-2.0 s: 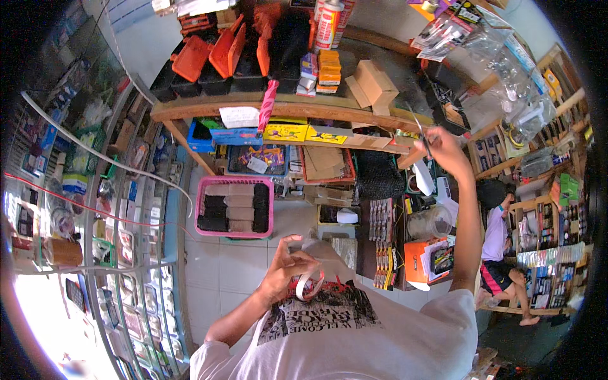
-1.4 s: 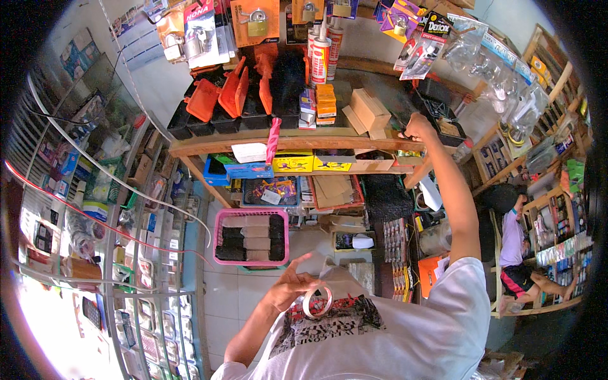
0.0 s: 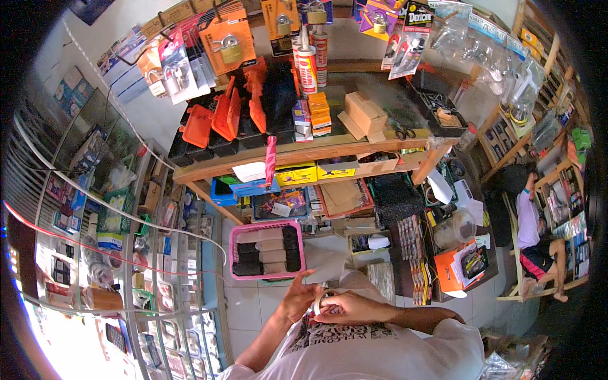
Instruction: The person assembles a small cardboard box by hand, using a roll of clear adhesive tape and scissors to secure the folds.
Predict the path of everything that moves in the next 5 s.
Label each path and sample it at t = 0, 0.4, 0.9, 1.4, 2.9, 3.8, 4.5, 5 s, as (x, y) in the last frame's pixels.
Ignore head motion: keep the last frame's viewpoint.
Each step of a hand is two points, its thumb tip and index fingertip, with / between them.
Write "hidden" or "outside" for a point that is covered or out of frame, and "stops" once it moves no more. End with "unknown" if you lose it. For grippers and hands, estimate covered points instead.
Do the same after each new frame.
roll of clear tape: (323, 303) (342, 263) (397, 164) (405, 121) stops
left hand: (319, 292)/(313, 271) (331, 247)/(312, 234) (374, 166)/(343, 150) (372, 161)/(354, 128) (365, 132)/(369, 113) stops
right hand: (319, 321)/(322, 315) (333, 273)/(343, 276) (389, 185)/(391, 177) (407, 136)/(404, 128) (402, 134)/(392, 127) (399, 132)/(383, 124) stops

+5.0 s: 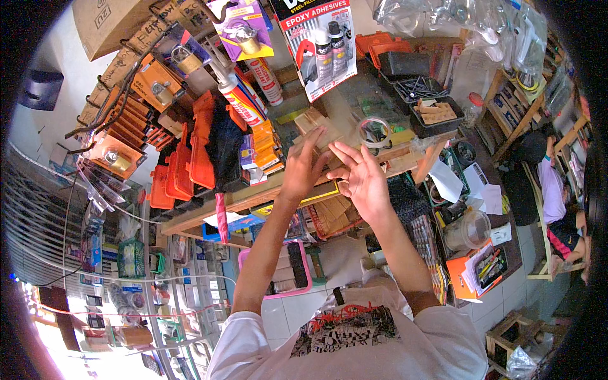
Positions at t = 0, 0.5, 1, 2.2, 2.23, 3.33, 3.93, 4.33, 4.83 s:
small brown cardboard box: (318, 135) (320, 135) (319, 135) (321, 135) (321, 135) (352, 180) (313, 240) (284, 274) (271, 299)
left hand: (328, 156)/(321, 129) (328, 156)/(322, 130) (328, 155)/(327, 137) (333, 147)/(329, 142) (333, 146)/(329, 143) (337, 205)/(334, 202) (332, 291)/(320, 295) (320, 328)/(293, 327) (297, 345)/(276, 345)
right hand: (366, 147)/(337, 144) (373, 144)/(339, 143) (376, 143)/(337, 142) (375, 148)/(345, 143) (375, 149)/(345, 143) (386, 218)/(361, 200) (351, 295)/(329, 247) (339, 317)/(308, 266) (312, 332)/(295, 286)

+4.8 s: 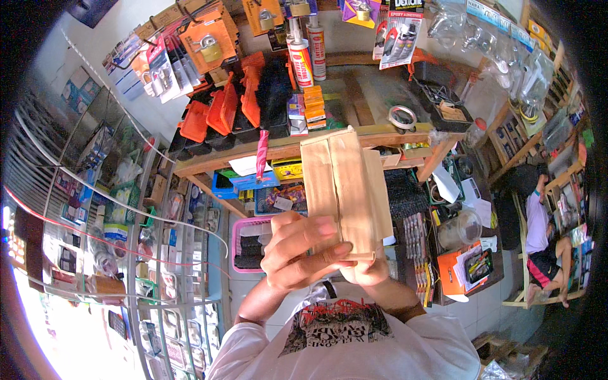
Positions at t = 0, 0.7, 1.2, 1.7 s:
small brown cardboard box: (344, 195) (349, 230) (323, 208) (365, 104)
left hand: (353, 259)/(345, 245) (317, 329)/(277, 217) (313, 233)/(274, 180) (324, 252)/(312, 236)
right hand: (353, 260)/(338, 215) (331, 283)/(318, 232) (325, 270)/(326, 228) (377, 116)/(381, 114)

